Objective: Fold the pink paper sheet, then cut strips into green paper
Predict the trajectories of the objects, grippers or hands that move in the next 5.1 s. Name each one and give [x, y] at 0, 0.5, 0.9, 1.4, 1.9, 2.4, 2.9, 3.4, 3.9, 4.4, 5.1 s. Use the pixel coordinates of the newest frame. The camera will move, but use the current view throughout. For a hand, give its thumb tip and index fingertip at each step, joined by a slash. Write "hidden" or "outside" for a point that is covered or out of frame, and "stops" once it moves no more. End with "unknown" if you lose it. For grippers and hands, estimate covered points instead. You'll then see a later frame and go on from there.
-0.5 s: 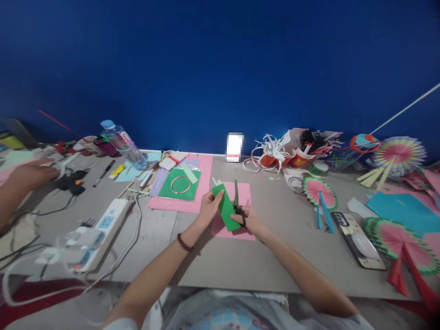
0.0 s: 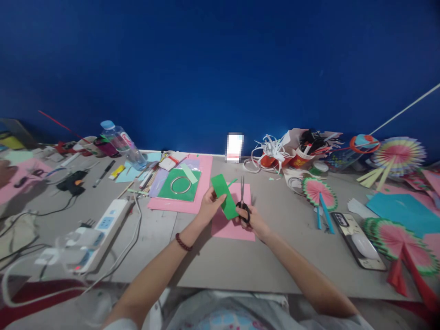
green paper piece: [225, 197] [211, 184] stops
black-handled scissors: [243, 204] [234, 215] stops
left hand: [228, 195]/[224, 189] [213, 183]/[209, 180] [211, 181]/[206, 178] [213, 184]/[209, 180] stops
right hand: [235, 207]/[237, 213] [227, 219]/[233, 223] [226, 220]/[234, 224] stops

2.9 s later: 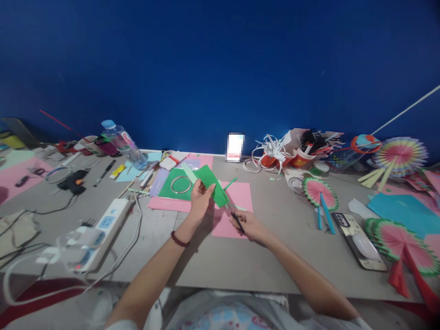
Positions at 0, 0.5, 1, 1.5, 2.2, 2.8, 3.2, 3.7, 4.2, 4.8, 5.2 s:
green paper piece: [212, 184] [212, 184] [212, 184] [212, 184] [211, 184] [212, 184] [216, 187] [224, 192] stops
left hand: [216, 184]/[210, 183] [216, 184]/[210, 183] [215, 184]/[210, 183] [215, 184]/[210, 182] [215, 184]/[209, 182] [218, 186]/[212, 183] [221, 189]/[215, 183] [228, 195]/[221, 188] [227, 194]/[221, 187] [227, 194]/[221, 187] [225, 191]/[224, 192]

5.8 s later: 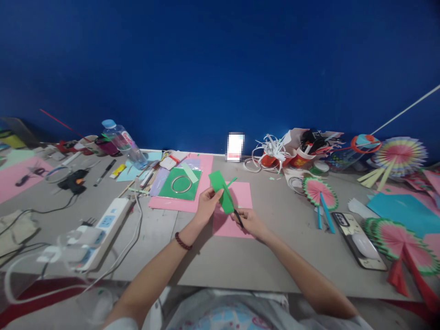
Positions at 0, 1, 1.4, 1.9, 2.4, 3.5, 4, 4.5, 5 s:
green paper piece: [223, 192] [228, 198] [226, 199] [226, 200] [226, 200] [226, 206] [229, 209] [229, 209] [229, 202]
left hand: [225, 190]/[223, 192] [232, 197]/[230, 198] [226, 191]/[226, 192] [227, 192]/[225, 194] [227, 192]/[225, 194] [224, 190]/[223, 194] [227, 193]/[225, 196] stops

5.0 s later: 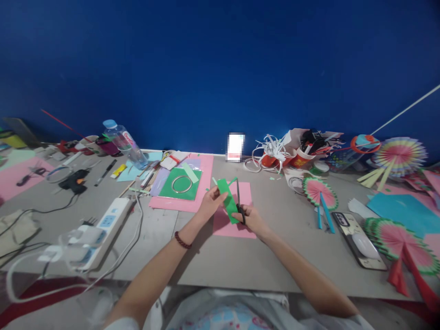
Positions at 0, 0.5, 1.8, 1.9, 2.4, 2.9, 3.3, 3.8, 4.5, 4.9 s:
green paper piece: [229, 202] [223, 188] [214, 182] stops
black-handled scissors: [239, 205] [239, 205] [236, 215] stops
left hand: [229, 193]/[226, 194] [224, 190]/[218, 183] [215, 183]/[206, 177] stops
right hand: [230, 216]/[235, 214] [231, 212]/[236, 216] [229, 217]/[237, 223] stops

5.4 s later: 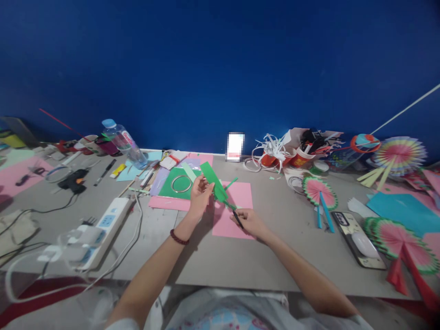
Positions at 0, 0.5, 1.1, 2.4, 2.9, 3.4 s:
green paper piece: [214, 182] [214, 182] [223, 189] [223, 189] [222, 192] [227, 198]
left hand: [215, 183]/[206, 177] [215, 183]/[206, 177] [224, 191]/[216, 184] [224, 191]/[216, 182] [220, 186]/[217, 192] [226, 191]/[223, 196]

